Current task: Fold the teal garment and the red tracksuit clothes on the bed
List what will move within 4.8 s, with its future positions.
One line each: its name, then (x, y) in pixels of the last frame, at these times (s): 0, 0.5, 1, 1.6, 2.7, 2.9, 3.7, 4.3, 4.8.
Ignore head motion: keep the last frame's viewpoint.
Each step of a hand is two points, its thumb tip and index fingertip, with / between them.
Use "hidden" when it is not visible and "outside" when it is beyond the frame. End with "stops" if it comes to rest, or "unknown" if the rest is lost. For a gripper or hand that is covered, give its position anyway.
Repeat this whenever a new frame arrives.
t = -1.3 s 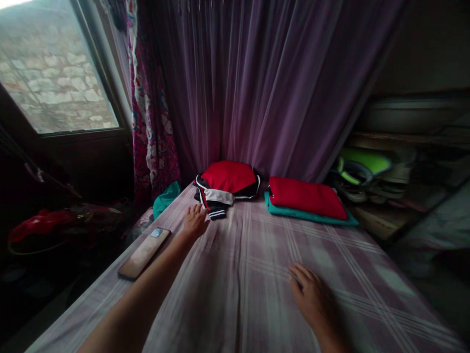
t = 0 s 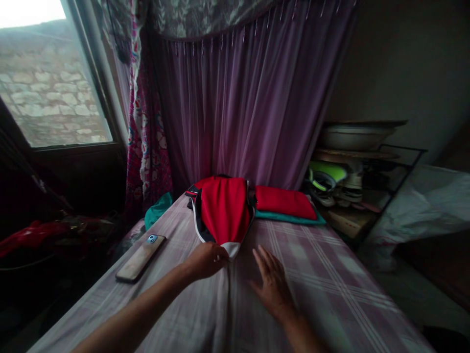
red, white and navy track jacket: (223, 211) (253, 230) (255, 228) (252, 225) (254, 279) (255, 279) (254, 272) (245, 253) (247, 249)
left hand: (222, 262)/(228, 263) (212, 259)/(214, 253) (207, 232)/(208, 218) (214, 210)/(217, 209) (213, 224)/(213, 222) (209, 223)/(209, 225) (212, 225)/(212, 223) unknown
right hand: (253, 273)/(253, 251) (328, 255)/(317, 249) (296, 255)/(301, 239) (301, 250)/(297, 248) unknown

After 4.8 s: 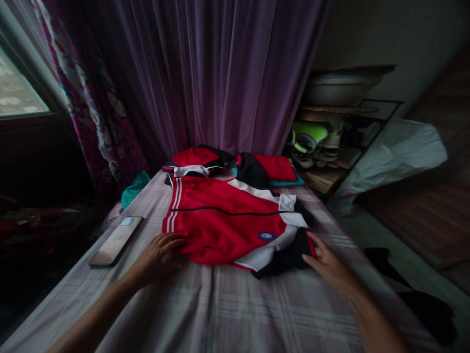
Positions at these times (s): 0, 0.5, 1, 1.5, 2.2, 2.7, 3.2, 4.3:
red, white and navy track jacket: (228, 218) (219, 207) (221, 208) (223, 223) (223, 227) (218, 224) (225, 226) (217, 220)
left hand: (180, 257)/(186, 240) (175, 229)/(175, 227) (165, 234)/(170, 230) (155, 257)/(167, 253) (173, 199)/(174, 200) (185, 180)/(185, 182) (190, 215)/(193, 207) (178, 257)/(181, 239)

